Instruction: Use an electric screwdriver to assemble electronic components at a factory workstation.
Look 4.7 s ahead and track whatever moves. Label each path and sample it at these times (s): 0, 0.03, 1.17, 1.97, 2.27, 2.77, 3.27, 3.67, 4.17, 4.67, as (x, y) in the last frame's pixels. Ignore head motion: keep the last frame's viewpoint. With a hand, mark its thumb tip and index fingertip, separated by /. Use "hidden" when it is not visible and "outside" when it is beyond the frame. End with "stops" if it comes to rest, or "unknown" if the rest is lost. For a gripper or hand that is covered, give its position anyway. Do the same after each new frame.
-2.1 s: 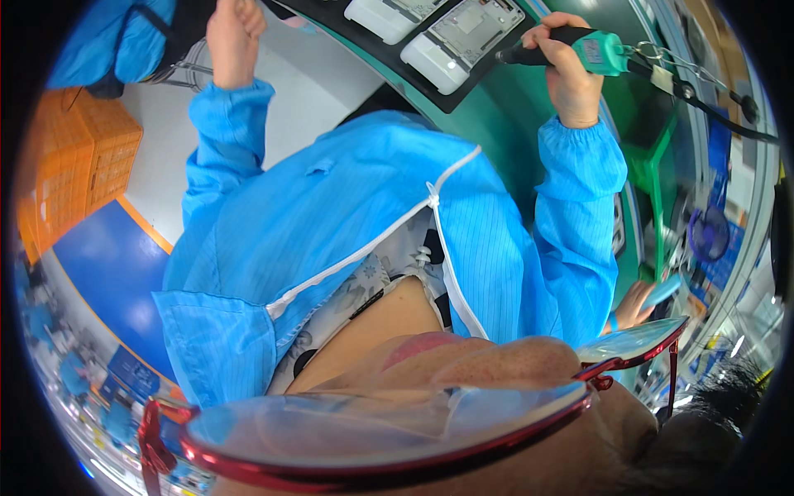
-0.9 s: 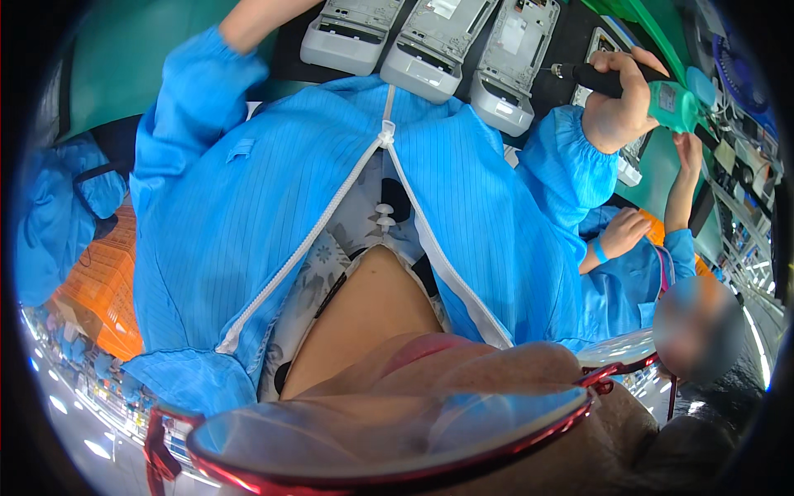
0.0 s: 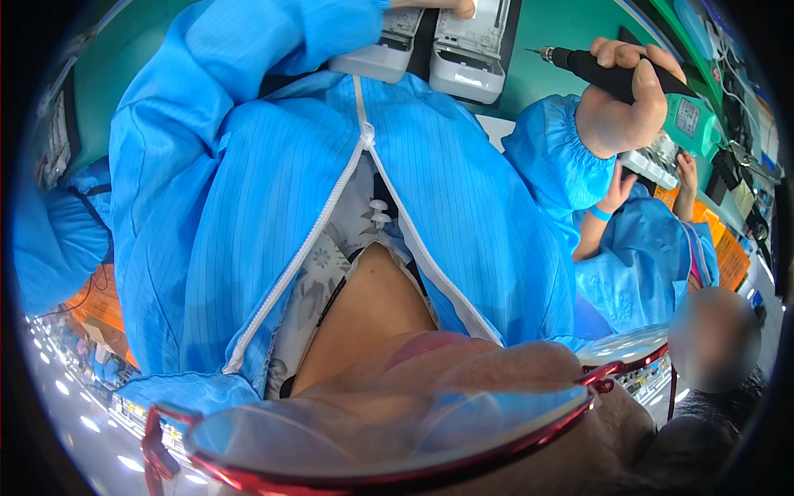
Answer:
black and teal electric screwdriver: (645, 91) (647, 93) (630, 59) (657, 75) (681, 71) (669, 76) (666, 74) (675, 61) (657, 64) (644, 43)
left hand: (450, 8)/outside (452, 10)/outside outside outside outside outside/(435, 7) outside/(430, 12) outside/(412, 12) outside/(409, 14) outside/(405, 11)
right hand: (646, 76)/(654, 48) (646, 77)/(656, 50) (630, 37)/(636, 11) (705, 98)/(696, 31) unknown

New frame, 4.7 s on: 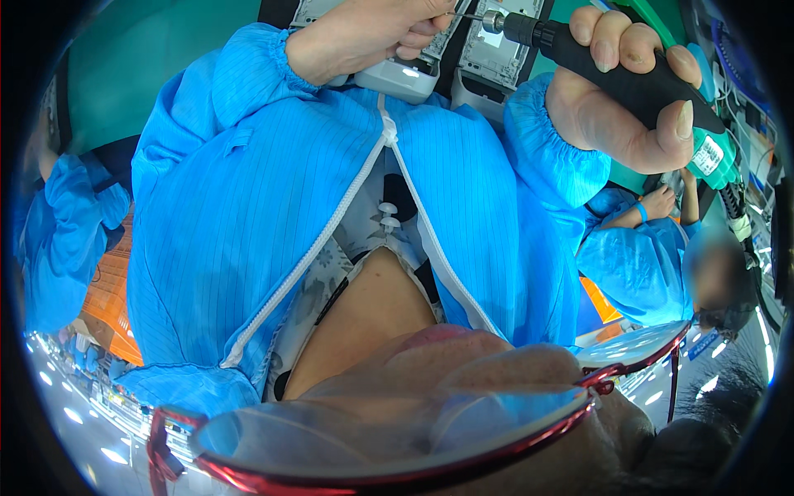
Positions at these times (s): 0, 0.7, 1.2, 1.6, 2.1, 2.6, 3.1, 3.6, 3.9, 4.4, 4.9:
black and teal electric screwdriver: (640, 84) (654, 135) (611, 134) (612, 129) (605, 120) (602, 129) (629, 130) (635, 162) (636, 133) (581, 38) (545, 22)
gray plastic device housing: (407, 62) (407, 62) (407, 62) (407, 62) (407, 62) (407, 62) (407, 62) (503, 64) (506, 56) (476, 78) (476, 78)
gray plastic device housing: (316, 19) (316, 19) (316, 19) (316, 19) (316, 19) (316, 19) (316, 19) (436, 38) (445, 35) (426, 72) (426, 72)
left hand: outside/(437, 25) outside/(468, 16) outside/(443, 11) outside outside outside outside outside outside (396, 2)/(402, 34) (386, 10)/(388, 44)
right hand: (673, 138)/(681, 63) (682, 177)/(699, 120) (605, 126)/(615, 94) (603, 118)/(615, 89) (588, 94)/(598, 81) (583, 107)/(598, 88) (624, 108)/(629, 98) (645, 155)/(654, 127) (658, 150)/(672, 114) (611, 42)/outside (577, 24)/outside

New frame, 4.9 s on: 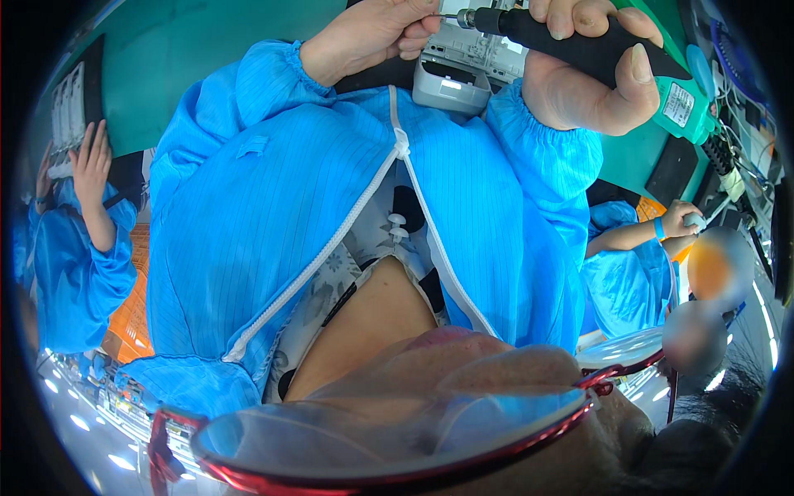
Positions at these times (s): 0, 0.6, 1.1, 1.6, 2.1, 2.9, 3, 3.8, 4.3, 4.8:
black and teal electric screwdriver: (608, 57) (601, 66) (603, 101) (599, 121) (602, 120) (618, 167) (618, 167) (618, 150) (636, 135) hidden
left hand: outside/(427, 27) outside/(429, 29) outside/(435, 34) outside/(440, 35) outside/(442, 30) outside outside outside outside/(452, 8) outside/(449, 16)
right hand: (642, 71)/(634, 14) (631, 83)/(632, 21) (636, 131)/(648, 68) (625, 151)/(644, 93) (614, 148)/(640, 90) (627, 162)/(642, 141) (626, 161)/(641, 138) (623, 136)/(631, 115) (666, 155)/(670, 113) unknown

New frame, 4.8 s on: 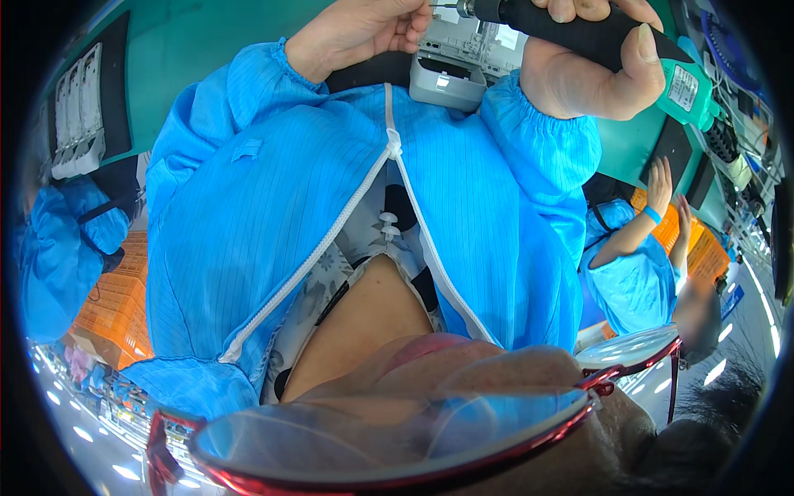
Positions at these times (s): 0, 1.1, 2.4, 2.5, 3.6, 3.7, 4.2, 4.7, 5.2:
black and teal electric screwdriver: hidden (593, 47) (624, 111) (610, 118) (556, 67) (550, 63) (611, 125) (650, 197) (650, 204)
black work mat: (403, 64) (403, 64) (403, 64) (403, 64) (403, 64) (403, 64) (403, 64) (477, 66) (522, 58)
gray plastic device housing: (552, 107) (552, 107) (552, 107) (552, 107) (552, 107) (552, 107) (552, 107) (566, 97) (610, 86)
gray plastic device housing: (502, 50) (502, 50) (502, 50) (502, 50) (502, 50) (502, 50) (502, 50) (525, 81) (582, 72)
gray plastic device housing: (452, 50) (452, 50) (452, 50) (452, 50) (452, 50) (452, 50) (452, 50) (460, 56) (538, 51)
left hand: outside/(423, 15) outside/(432, 19) outside/(417, 3) outside (399, 27)/(431, 24) (391, 27)/(423, 22) (357, 11)/outside (324, 61)/(367, 11) (426, 59)/(462, 23)

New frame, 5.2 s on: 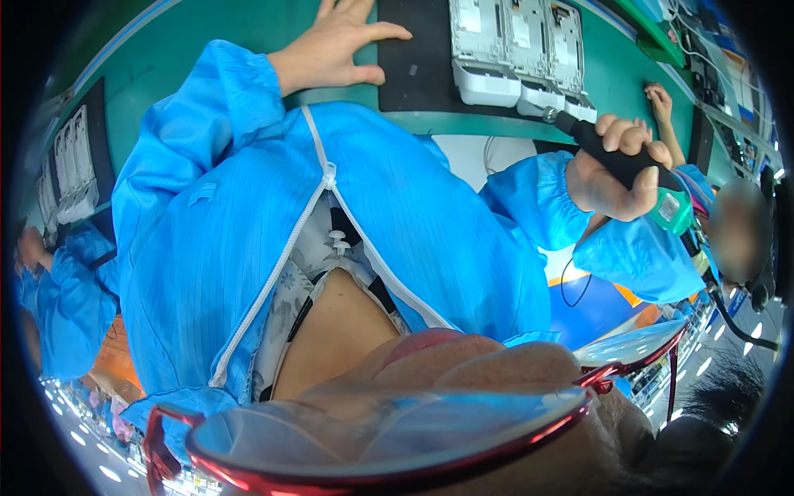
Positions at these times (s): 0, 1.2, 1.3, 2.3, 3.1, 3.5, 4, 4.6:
black and teal electric screwdriver: (629, 167) (399, 28) (393, 25) outside (569, 54) (598, 41) (697, 73) hidden
black work mat: (471, 52) hidden hidden (682, 102) stops
gray plastic device housing: (567, 58) hidden hidden hidden (700, 102) stops
gray plastic device housing: (531, 50) hidden hidden hidden (690, 97) stops
gray plastic device housing: (481, 41) hidden hidden hidden (680, 91) stops
black work mat: (82, 156) (99, 175) (107, 159) (187, 101) (347, 23) (370, 6) outside outside
gray plastic device housing: (84, 161) (86, 185) (94, 170) (160, 103) (388, 4) outside outside outside
gray plastic device housing: (71, 170) hidden hidden (145, 133) (319, 13) outside outside outside
gray plastic device housing: (61, 177) hidden hidden (123, 167) (250, 27) (279, 1) stops
left hand: (377, 76)/(404, 33) (69, 196)/(69, 200) (76, 183)/(76, 189) (132, 99)/(127, 97) (254, 11)/(216, 9) (268, 0)/(232, 19) outside/(220, 18) outside
right hand: (650, 183)/(657, 150) outside outside outside (567, 43)/(579, 19) (572, 16)/(590, 6) (715, 83)/(706, 52) unknown

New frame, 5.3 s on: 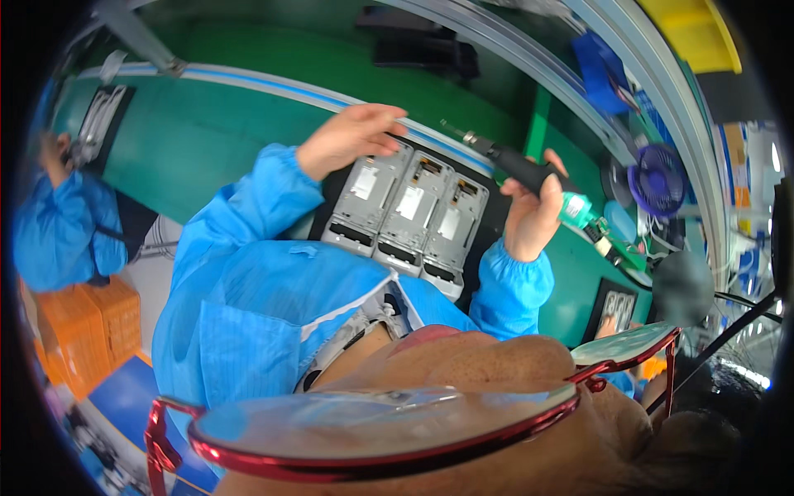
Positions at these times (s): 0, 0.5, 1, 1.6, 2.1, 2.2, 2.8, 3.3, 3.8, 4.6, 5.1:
black and teal electric screwdriver: (540, 181) (474, 170) (409, 161) (344, 191) (310, 189) stops
left hand: (389, 113)/(399, 116) (392, 129)/(394, 139) (346, 105)/(344, 112) (331, 99)/(336, 107) (328, 101)/(334, 109) (324, 99)/(332, 106) (306, 93)/(314, 100) (300, 88)/(306, 93) (187, 90)/(191, 89) (166, 98)/(170, 96) (149, 105)/(157, 91)
right hand: (554, 178)/(549, 152) (504, 162)/(504, 136) (414, 159)/(427, 126) (370, 215)/(351, 157) (387, 177)/(348, 156) (387, 176)/(348, 155) (376, 167)/(348, 151) (361, 103)/(341, 73) outside (436, 3)/outside (431, 11)/outside

